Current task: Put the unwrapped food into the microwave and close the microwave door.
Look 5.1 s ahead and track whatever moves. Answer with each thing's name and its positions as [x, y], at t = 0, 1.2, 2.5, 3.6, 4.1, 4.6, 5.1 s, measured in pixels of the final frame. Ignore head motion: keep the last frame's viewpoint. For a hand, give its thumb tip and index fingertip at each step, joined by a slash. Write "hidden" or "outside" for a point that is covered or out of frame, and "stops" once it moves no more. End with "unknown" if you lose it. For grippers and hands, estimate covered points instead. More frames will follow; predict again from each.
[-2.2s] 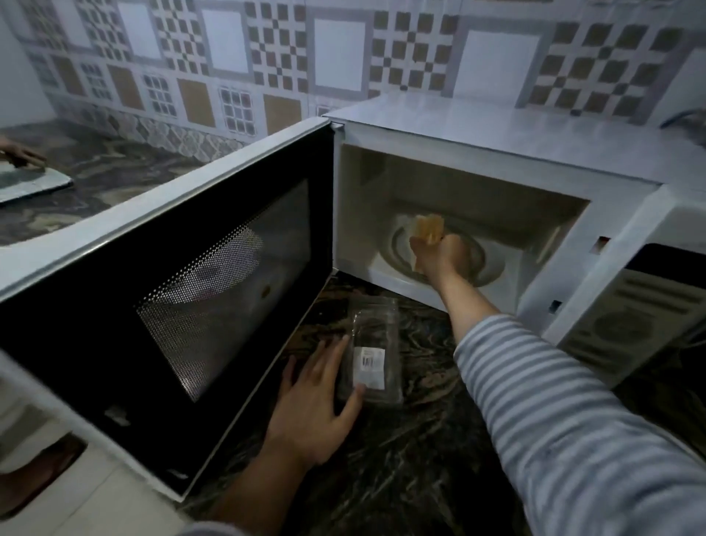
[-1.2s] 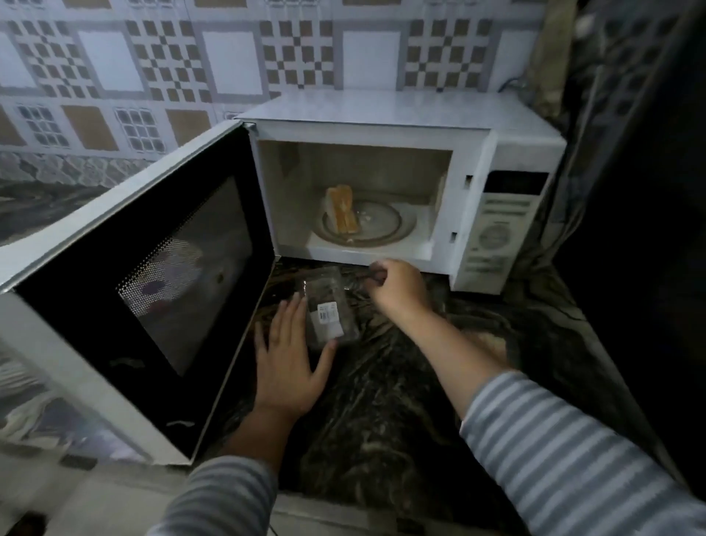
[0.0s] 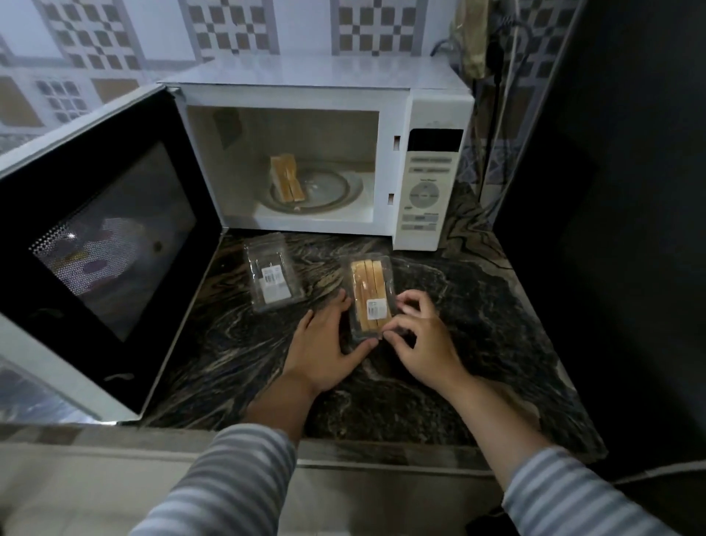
toasted sandwich: [368, 293] [368, 293] [402, 298] [337, 199] [320, 175] stops
clear plastic sandwich container: [370, 295] [371, 300] [381, 262] [331, 280] [331, 280] [331, 280] [332, 274]
left hand: [375, 337]/[350, 293] [366, 337]/[374, 279] [384, 246]/[380, 247] [334, 350]/[330, 306] [331, 342]/[320, 287] [331, 341]/[320, 287] [322, 322]/[325, 299]
right hand: [384, 333]/[381, 335] [409, 305]/[399, 279] [386, 287]/[409, 290] [323, 188]/[337, 199] [312, 174]/[325, 177] [317, 182]/[337, 185] [352, 280]/[360, 266]

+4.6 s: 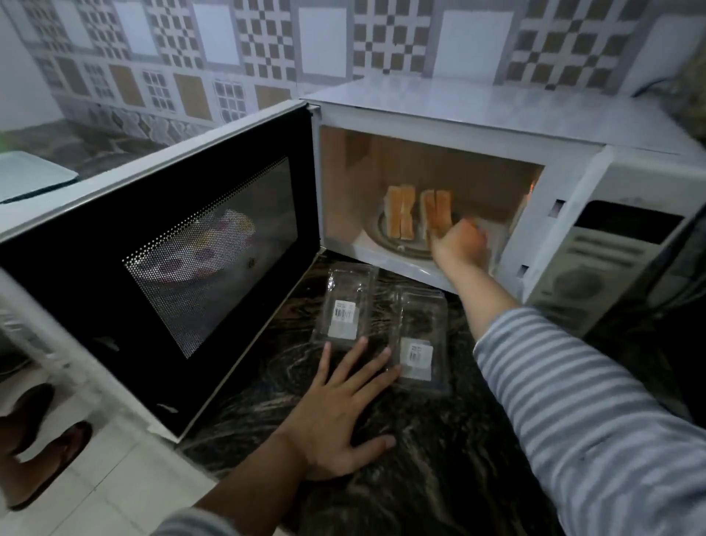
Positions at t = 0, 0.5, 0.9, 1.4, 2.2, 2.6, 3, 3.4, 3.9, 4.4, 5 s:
clear plastic sandwich container: [346, 305] [346, 305] [346, 305] [346, 305] [345, 303] [350, 306] [359, 331] [358, 344] [359, 329] [351, 314] [408, 76]
clear plastic sandwich container: [418, 338] [418, 337] [430, 345] [451, 363] [460, 374] [460, 374] [460, 374] [460, 374] [464, 355] [471, 335] [555, 74]
left hand: [396, 434]/[401, 359] [392, 406]/[403, 373] [404, 384]/[396, 378] [423, 408]/[417, 386] [325, 314]/[322, 305] [332, 332]/[329, 313] [332, 371]/[329, 346] [340, 357]/[323, 320] [385, 352]/[359, 298] [379, 344]/[350, 277] [448, 89]/outside
right hand: [430, 225]/[453, 233] [443, 362]/[457, 344] [445, 396]/[451, 391] [472, 425]/[478, 405] [380, 344]/[370, 326] [360, 343]/[361, 329] [368, 385]/[373, 363] [415, 369]/[407, 355] [428, 364]/[468, 321] [436, 344]/[485, 294] [504, 80]/outside

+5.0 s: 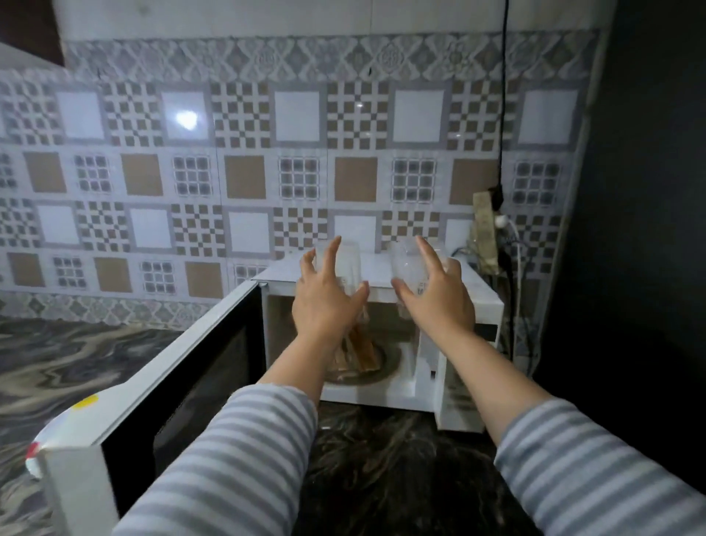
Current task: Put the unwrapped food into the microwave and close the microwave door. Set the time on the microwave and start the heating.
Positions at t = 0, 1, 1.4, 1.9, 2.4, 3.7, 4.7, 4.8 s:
clear plastic sandwich container: [340, 274] [348, 256] stops
clear plastic sandwich container: [417, 272] [407, 257] stops
white microwave door with dark window: [188, 403] [188, 403] [188, 403] [196, 440] [290, 405] [335, 353] stops
left hand: [365, 280]/[336, 236] [351, 234]/[320, 193] [261, 256]/[265, 234] [210, 323]/[239, 318] [313, 325]/[322, 308] [398, 310]/[374, 280] [393, 306]/[373, 281] [391, 313]/[374, 283]
right hand: [394, 275]/[421, 234] [382, 250]/[401, 226] [273, 313]/[304, 297] [135, 391]/[171, 367] [328, 362]/[358, 341] [414, 304]/[432, 283] [419, 304]/[435, 285] [427, 310]/[439, 287]

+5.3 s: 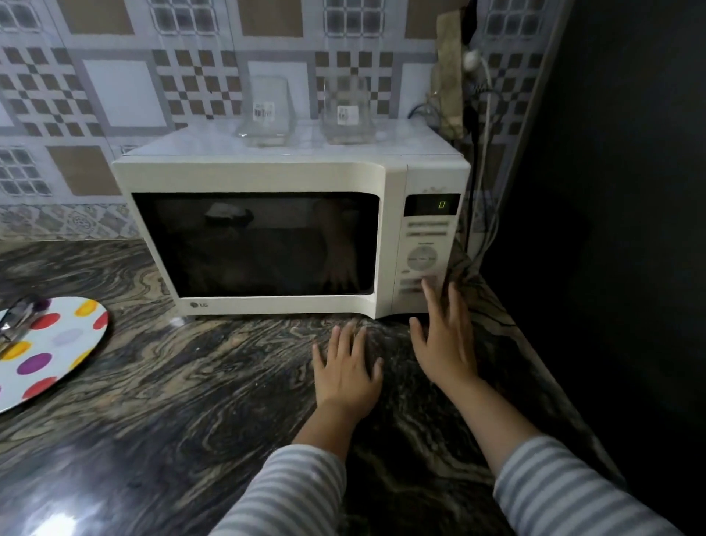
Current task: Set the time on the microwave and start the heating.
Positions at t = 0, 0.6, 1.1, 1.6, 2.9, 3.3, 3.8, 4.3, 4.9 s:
left hand: [379, 354]/[362, 320] [381, 354]/[366, 324] [381, 354]/[366, 324] [381, 355]/[366, 325] [380, 357]/[366, 325] [380, 357]/[366, 325] [380, 357]/[366, 324] [380, 357]/[366, 325] [372, 325]/[349, 286]
right hand: [414, 317]/[428, 279] [415, 312]/[424, 276] [418, 299]/[428, 253] [407, 343]/[409, 315] [402, 355]/[400, 331] [402, 356]/[400, 330] [415, 328]/[422, 291] [414, 319]/[421, 274] [421, 286]/[430, 238]

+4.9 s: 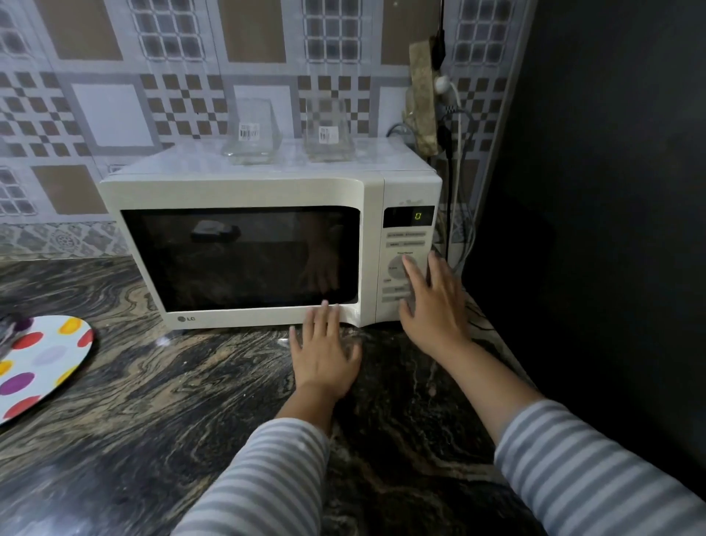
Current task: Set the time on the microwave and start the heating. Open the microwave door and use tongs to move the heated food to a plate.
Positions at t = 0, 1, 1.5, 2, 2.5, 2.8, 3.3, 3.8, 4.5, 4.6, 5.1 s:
white microwave door with dark window: [243, 255] [243, 255] [247, 258] [246, 268] [219, 296] [148, 343] [50, 389] [63, 363] stops
white plate with colorful polka dots: [19, 362] [19, 362] [19, 362] [19, 362] [19, 362] [19, 362] [19, 362] [19, 362] [19, 362] [19, 362] outside
metal tongs: [8, 332] [8, 332] [8, 332] [8, 332] [8, 332] [8, 332] [8, 332] [8, 332] [8, 332] [8, 332] outside
left hand: [357, 335]/[334, 298] [389, 213]/[338, 168] [391, 213]/[339, 162] [393, 228]/[342, 181] [333, 306]/[282, 192] [205, 402]/[168, 242] outside outside outside outside outside
right hand: [402, 295]/[408, 251] [387, 186]/[384, 164] [388, 184]/[383, 164] [386, 181]/[383, 163] [324, 228]/[328, 202] [160, 314]/[208, 255] outside outside [35, 375]/[82, 343] [32, 377]/[80, 346] outside/[41, 387]

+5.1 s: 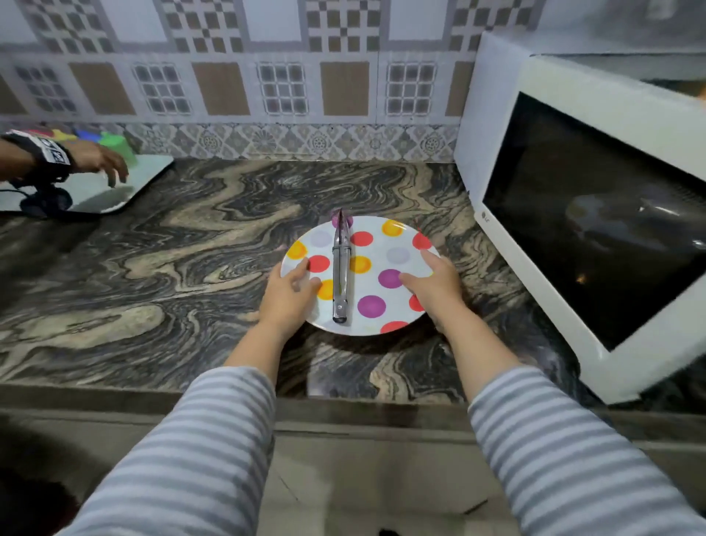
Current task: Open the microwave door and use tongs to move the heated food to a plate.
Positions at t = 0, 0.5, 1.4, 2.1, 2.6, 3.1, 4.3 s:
white plate with colorful polka dots: [359, 274] [418, 451] outside outside [663, 282] [640, 271] [670, 267]
metal tongs: [341, 266] [390, 435] outside outside [656, 276] [636, 266] [663, 246]
left hand: [322, 276]/[307, 260] [367, 454]/[335, 394] outside outside/[682, 292] [639, 284]/[594, 265] stops
right hand: [401, 273]/[419, 251] [494, 492]/[519, 430] outside outside outside/[700, 255] [672, 259]/[651, 240] [692, 266]/[694, 256]

